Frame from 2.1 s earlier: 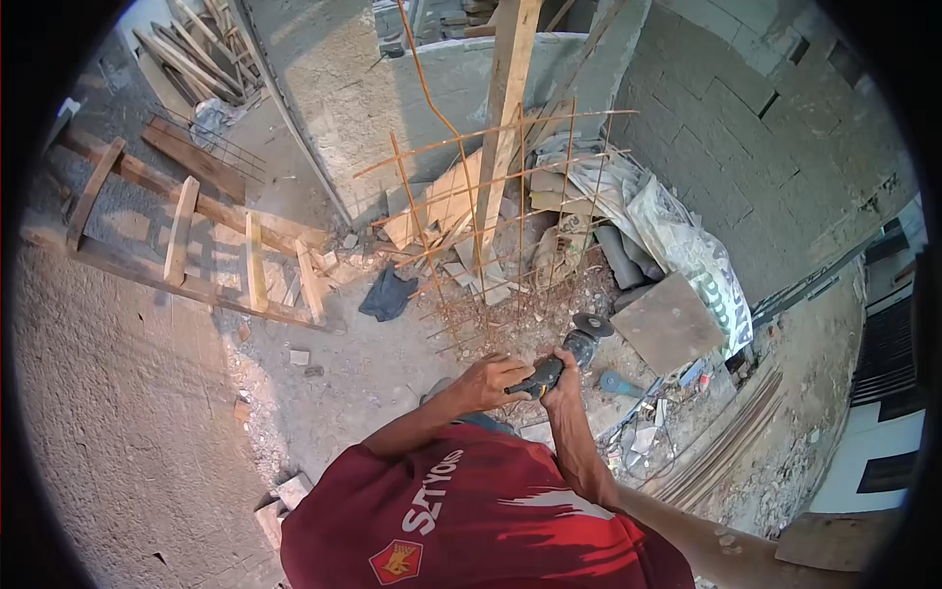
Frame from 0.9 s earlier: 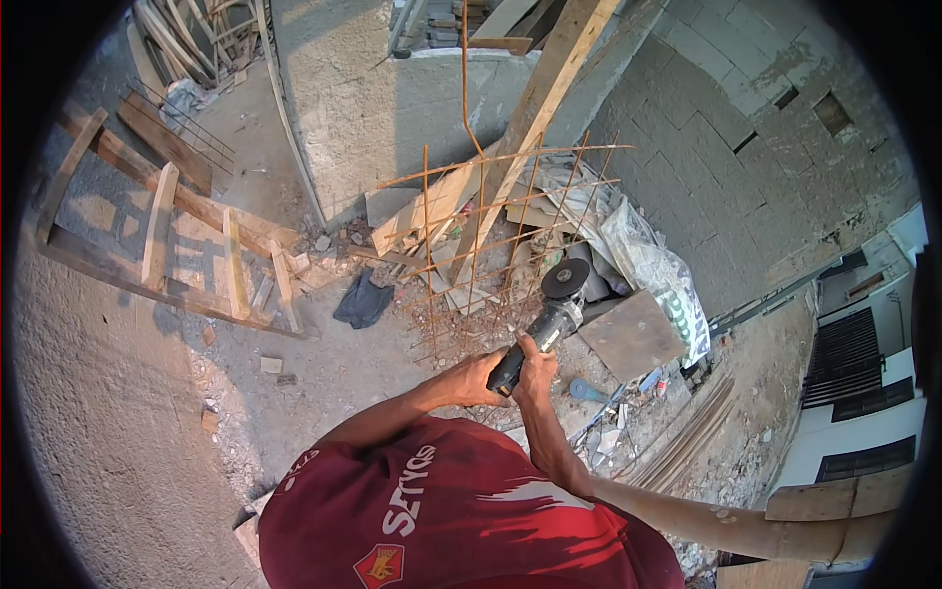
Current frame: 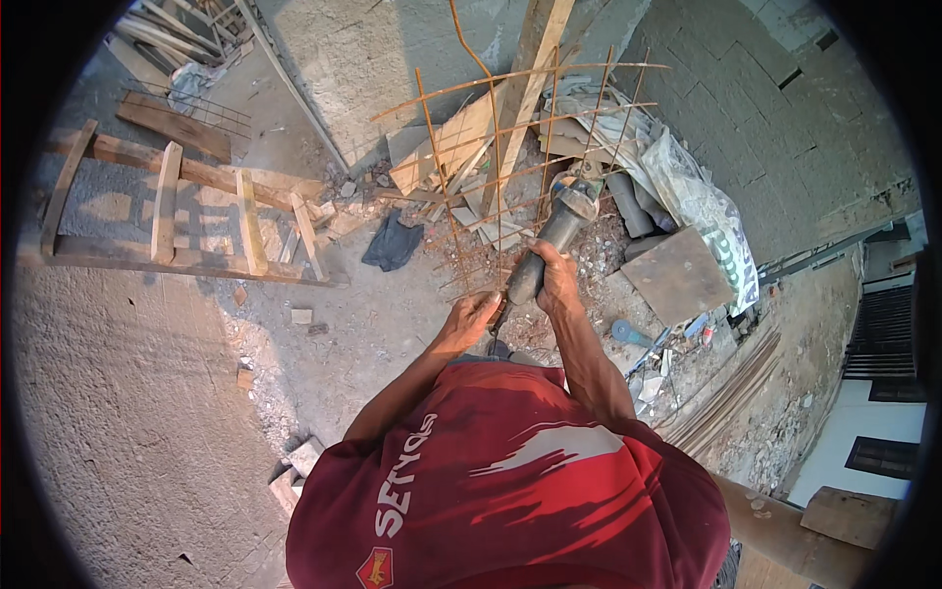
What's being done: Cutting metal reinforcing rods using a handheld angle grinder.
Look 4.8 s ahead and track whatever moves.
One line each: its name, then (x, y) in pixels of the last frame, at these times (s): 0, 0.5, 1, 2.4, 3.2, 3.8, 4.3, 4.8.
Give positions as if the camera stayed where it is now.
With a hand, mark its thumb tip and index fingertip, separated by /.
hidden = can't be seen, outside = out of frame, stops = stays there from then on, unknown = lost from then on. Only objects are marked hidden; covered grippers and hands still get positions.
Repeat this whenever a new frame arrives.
angle grinder: (552, 240) (540, 242) (532, 247) (521, 256) (521, 223) (497, 180) (513, 201) (464, 166)
left hand: (496, 297)/(503, 302) (530, 293)/(530, 290) (515, 286)/(521, 288) (522, 288)/(505, 269) (446, 318)/(426, 320) (403, 426)/(394, 429) (326, 378)/(323, 380) (352, 369)/(350, 373)
right hand: (533, 244)/(530, 245) (527, 233)/(525, 239) (523, 237)/(520, 242) (514, 230)/(511, 240) (512, 248)/(525, 240) (490, 228)/(516, 209) (483, 237)/(514, 232) (458, 206)/(489, 188)

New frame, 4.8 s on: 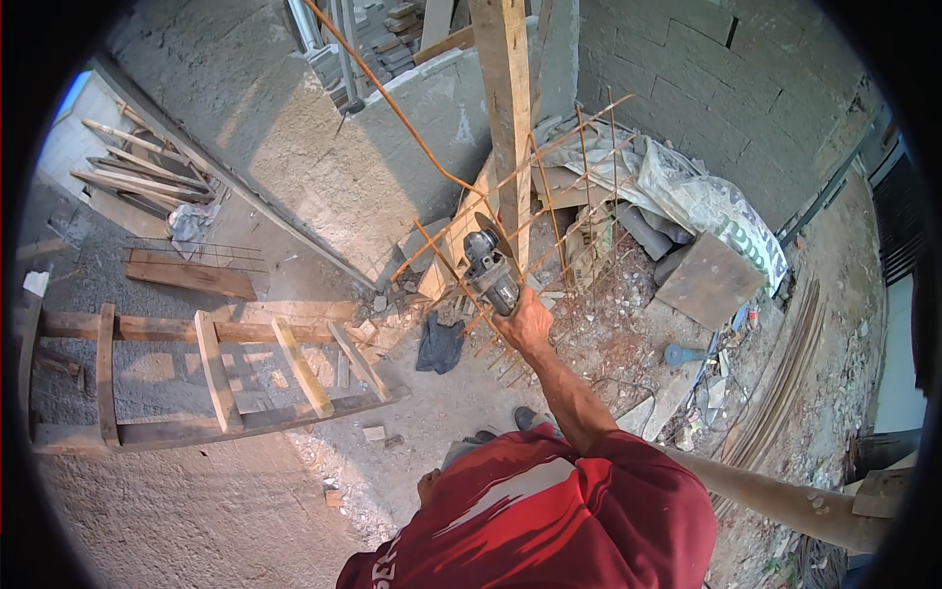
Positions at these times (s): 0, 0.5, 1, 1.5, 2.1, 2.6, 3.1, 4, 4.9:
angle grinder: (493, 275) (497, 270) (503, 271) (507, 265) (493, 252) (496, 250) (484, 247) (478, 258) (465, 261)
long bent rusty rebar rod: (391, 103) (391, 103) (391, 103) (391, 103) (391, 103) (391, 103) (391, 103) (414, 66) (414, 66)
left hand: (438, 470)/(437, 473) (429, 476)/(423, 479) (447, 478)/(441, 481) (453, 482)/(446, 484) (458, 477)/(452, 479) (435, 486)/(430, 491) (439, 489)/(432, 488) outside/(388, 3) outside/(397, 9)
right hand: (499, 315)/(522, 289) (500, 309)/(524, 286) (506, 309)/(528, 287) (510, 310)/(532, 287) (485, 284)/(496, 265) (478, 284)/(492, 267) (469, 280)/(484, 266) (459, 291)/(475, 277) (442, 287)/(461, 278)

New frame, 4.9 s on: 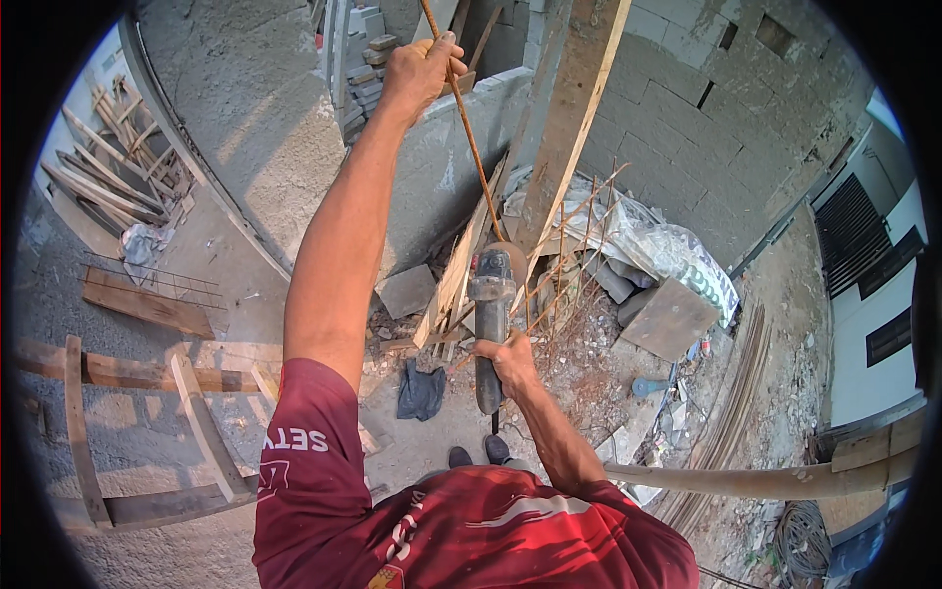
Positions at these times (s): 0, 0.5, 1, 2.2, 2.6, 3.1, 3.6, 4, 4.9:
angle grinder: (492, 320) (487, 317) (500, 317) (509, 317) stops
right hand: (473, 346)/(484, 335) (473, 346)/(482, 334) (486, 347)/(494, 337) (500, 347)/(505, 339) (503, 346)/(510, 341) (503, 345)/(510, 338) (505, 348)/(510, 342) stops

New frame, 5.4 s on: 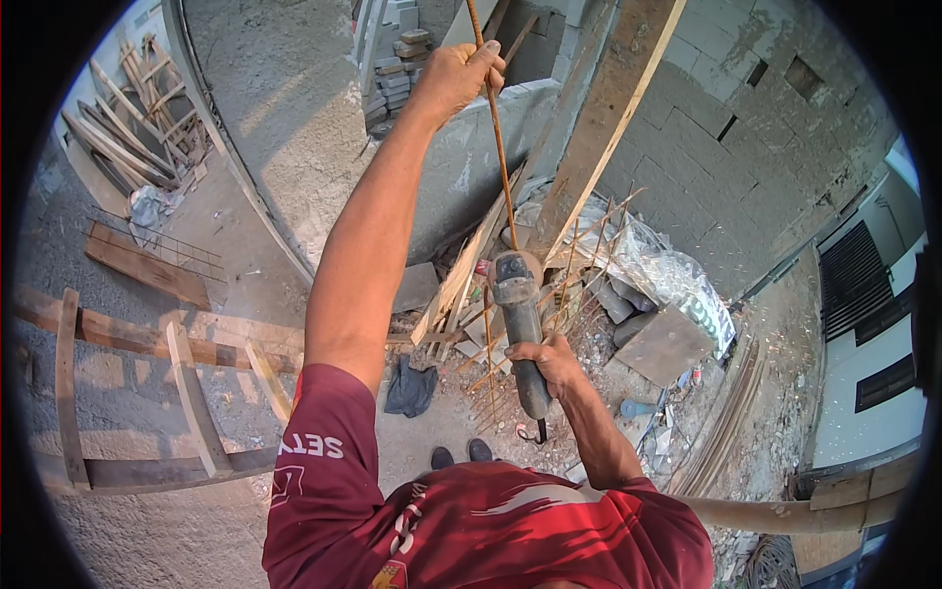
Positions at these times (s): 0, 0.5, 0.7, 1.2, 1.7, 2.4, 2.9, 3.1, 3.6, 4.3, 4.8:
angle grinder: (521, 322) (585, 343) (627, 365) (634, 429) (601, 446) (575, 389) (504, 342) (506, 338) (511, 334) (509, 333) (520, 327)
long bent rusty rebar rod: (496, 125) (468, 143) (479, 154) (442, 215) (342, 269) hidden hidden hidden hidden hidden hidden
left hand: (502, 49)/(503, 77) (443, 55)/(453, 72) (457, 36)/(471, 60) (453, 151)/(449, 170) (341, 220)/(334, 233) (411, 478)/(413, 485) (416, 527)/(411, 534) (414, 537)/(411, 546) (424, 547)/(428, 555) (430, 545)/(429, 549) (448, 537)/(444, 538)
right hand: (513, 350)/(517, 346) (573, 366)/(575, 362) (608, 387)/(609, 380) (610, 449)/(617, 440) (584, 469)/(591, 461) (559, 416)/(575, 403) (509, 381)/(526, 359) (509, 375)/(527, 352) (520, 370)/(536, 347) (519, 370)/(533, 350) (528, 365)/(543, 345)

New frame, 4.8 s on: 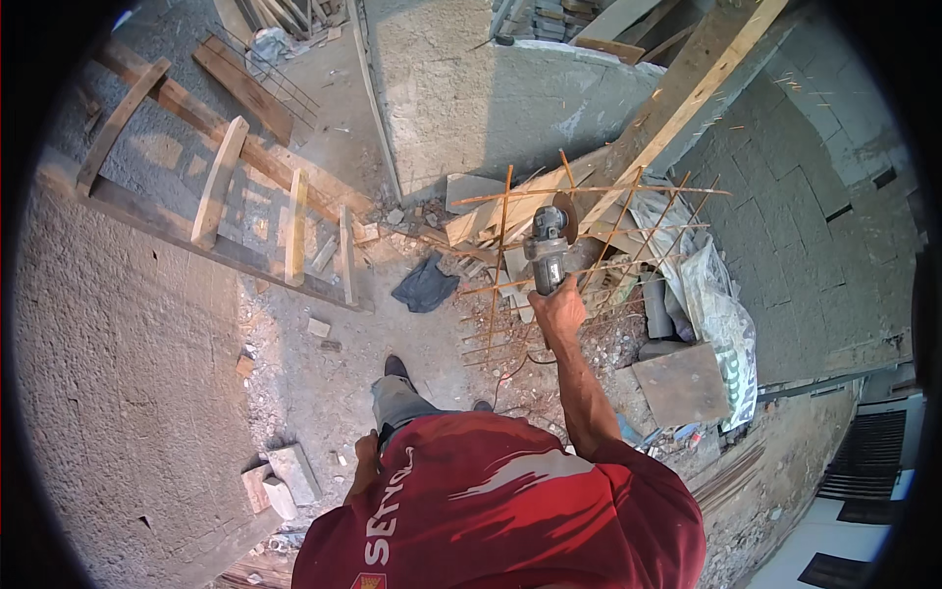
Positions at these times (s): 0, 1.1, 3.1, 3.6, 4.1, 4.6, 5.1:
angle grinder: (549, 253) (586, 271) (594, 274) stops
left hand: (376, 438)/(373, 438) (347, 394)/(352, 409) (364, 406)/(368, 422) stops
right hand: (537, 295)/(563, 285) (564, 306)/(601, 297) (579, 311)/(609, 301) stops

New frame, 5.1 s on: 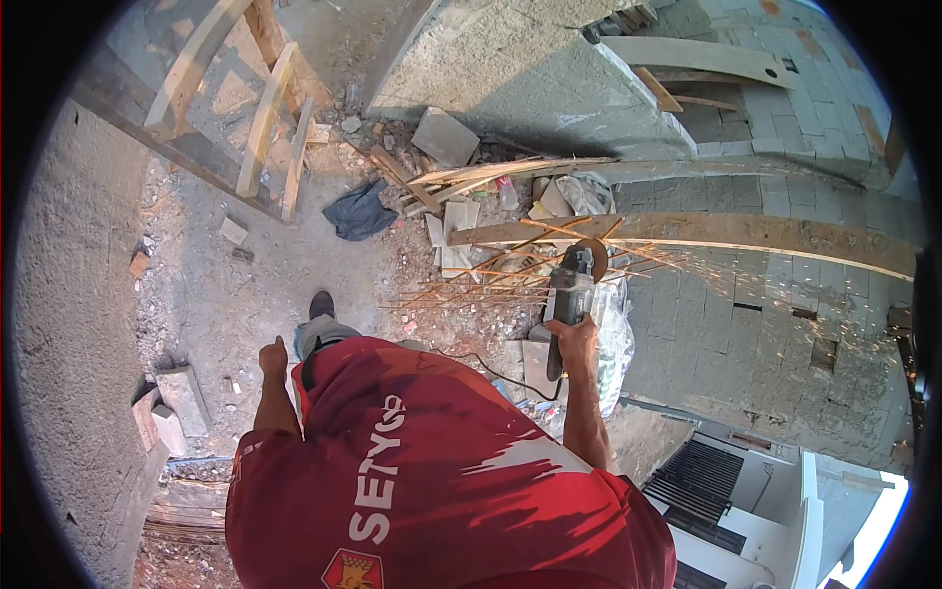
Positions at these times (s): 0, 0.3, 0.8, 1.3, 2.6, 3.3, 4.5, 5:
angle grinder: (571, 293) (574, 294) (567, 288) (568, 318) (513, 296) (513, 296) (520, 297) (527, 298)
rusty rebar mesh: (540, 265) (540, 265) (540, 265) (540, 265) (561, 260) (558, 259) (564, 258) (566, 258)
left hand: (279, 337)/(278, 349) (277, 337)/(276, 355) (275, 335)/(275, 352) (281, 323)/(279, 338) (508, 193)/(495, 193) (511, 201)/(500, 203) (521, 205)/(510, 212) (528, 208)/(518, 212)
right hand: (550, 324)/(571, 320) (552, 324)/(572, 320) (546, 320)/(567, 315) (547, 350)/(570, 341) (498, 327)/(519, 322) (495, 326)/(518, 323) (504, 327)/(527, 323) (509, 329)/(532, 323)

